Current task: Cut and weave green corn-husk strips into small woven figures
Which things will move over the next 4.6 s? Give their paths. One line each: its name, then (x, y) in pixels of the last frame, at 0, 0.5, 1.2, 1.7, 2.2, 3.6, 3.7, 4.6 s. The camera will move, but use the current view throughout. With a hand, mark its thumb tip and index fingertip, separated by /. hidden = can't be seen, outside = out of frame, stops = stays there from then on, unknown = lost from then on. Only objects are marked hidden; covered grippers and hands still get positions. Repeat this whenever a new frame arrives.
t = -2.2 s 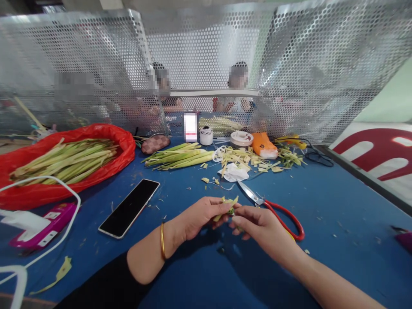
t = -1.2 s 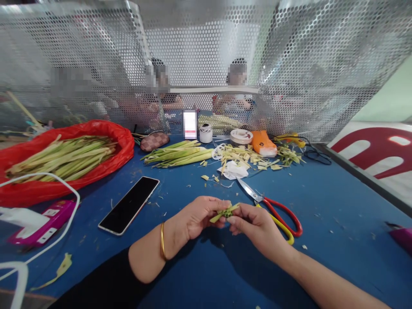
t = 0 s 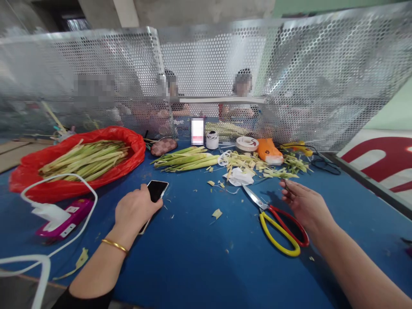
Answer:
black smartphone with pale case: (151, 199) (153, 203) (150, 205) (152, 204) hidden (151, 202) (151, 202) (132, 207)
left hand: (161, 196)/(149, 196) (143, 191)/(142, 184) (133, 232)/(136, 212) (156, 213)/(147, 196) unknown
right hand: (284, 182)/(285, 182) (288, 180)/(287, 177) (275, 185)/(275, 183) (273, 186)/(273, 183) (270, 185)/(271, 183) (266, 187)/(268, 185) (266, 186)/(268, 185) (263, 190)/(262, 189)

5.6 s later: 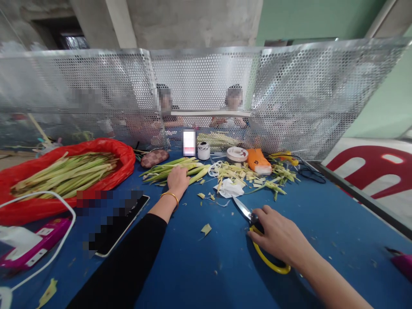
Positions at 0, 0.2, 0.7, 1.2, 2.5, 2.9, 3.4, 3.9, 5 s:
broad green corn husk: (195, 178) (195, 177) (214, 191) (238, 199) (208, 187) (206, 197) (194, 218) (202, 220) (192, 209)
left hand: (189, 174)/(187, 175) (185, 171)/(185, 173) (201, 184)/(200, 188) (204, 190)/(201, 182) (217, 204)/(214, 201) (201, 194)/(196, 186) (213, 205)/(217, 204) (210, 206)/(209, 214) (205, 202)/(210, 198)
right hand: (251, 230)/(255, 223) (250, 229)/(255, 225) (250, 210)/(256, 191) (236, 204)/(236, 220) (219, 204)/(219, 208) (229, 205)/(225, 204) (224, 202)/(227, 199) (220, 206)/(226, 216) (222, 212)/(224, 218)

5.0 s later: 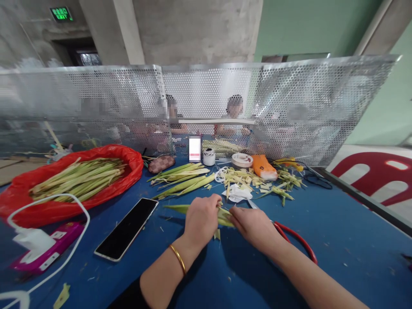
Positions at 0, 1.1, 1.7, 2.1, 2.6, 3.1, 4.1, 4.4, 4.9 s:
broad green corn husk: (203, 213) (218, 198) (215, 200) (216, 200) (215, 201) (212, 199) (217, 200) (214, 195) (227, 191)
crumpled white tissue: (238, 193) (238, 193) (238, 193) (235, 193) (237, 188) (237, 189) (239, 184) (217, 206) (228, 200)
left hand: (216, 206)/(220, 202) (218, 208)/(215, 205) (227, 221)/(214, 196) (224, 228)/(216, 195) (222, 225)/(216, 194) (219, 222)/(214, 193) (225, 229)/(222, 200) (226, 228)/(229, 206) (224, 229)/(226, 193)
right hand: (232, 216)/(234, 222) (239, 202)/(239, 216) (231, 209)/(228, 204) (241, 204)/(236, 201) (252, 197)/(250, 192) (267, 219)/(263, 217) (247, 189)/(243, 188) (223, 211)/(220, 215) (228, 207)/(228, 213)

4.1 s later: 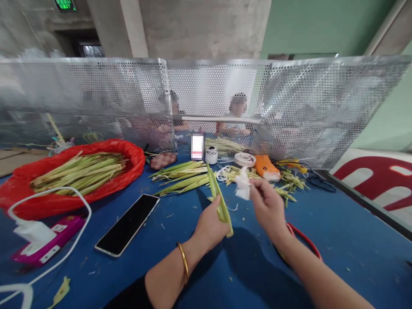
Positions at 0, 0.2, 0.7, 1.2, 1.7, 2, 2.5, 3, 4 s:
broad green corn husk: (219, 199) (216, 194) (229, 190) (248, 220) (238, 219) (224, 208) (220, 207) (225, 210) (237, 217)
crumpled white tissue: (243, 184) (220, 205) (230, 199) (249, 186) (233, 198) (223, 202) (221, 206) (224, 233) (240, 190)
left hand: (226, 228)/(224, 199) (228, 227)/(231, 205) (226, 228)/(228, 192) (242, 257)/(246, 211) (231, 240)/(239, 209) (229, 222)/(232, 204) (224, 203)/(225, 198) (233, 213)/(229, 196) (232, 229)/(227, 191)
right hand: (250, 189)/(246, 188) (226, 210)/(221, 214) (230, 207)/(230, 213) (252, 193)/(251, 195) (243, 202)/(241, 205) (234, 210)/(230, 214) (229, 221)/(225, 224) (230, 234)/(229, 238) (243, 197)/(241, 198)

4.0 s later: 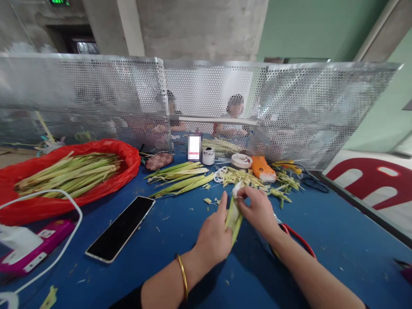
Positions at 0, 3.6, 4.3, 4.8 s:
broad green corn husk: (234, 219) hidden hidden (215, 197)
crumpled white tissue: (237, 191) (264, 191) stops

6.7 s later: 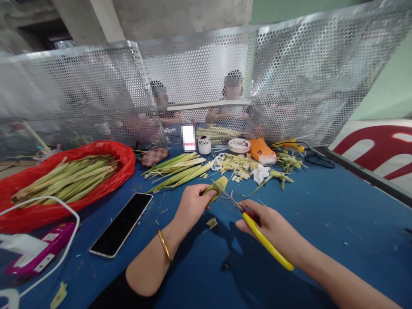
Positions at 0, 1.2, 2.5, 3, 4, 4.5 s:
red and yellow scissors: (252, 221) (259, 190) (266, 196) stops
broad green corn husk: (209, 193) (208, 203) (221, 185) (223, 189) (221, 197) (226, 245)
left hand: (219, 191)/(218, 199) (223, 201)/(223, 197) (222, 199)/(225, 206) (220, 202)/(217, 215) (222, 201)/(218, 199) (217, 193)/(213, 194)
right hand: (235, 222)/(240, 220) (253, 195)/(253, 188) (228, 203)/(230, 212) (234, 215)/(227, 208) (232, 210)/(238, 209) (221, 229)/(218, 237)

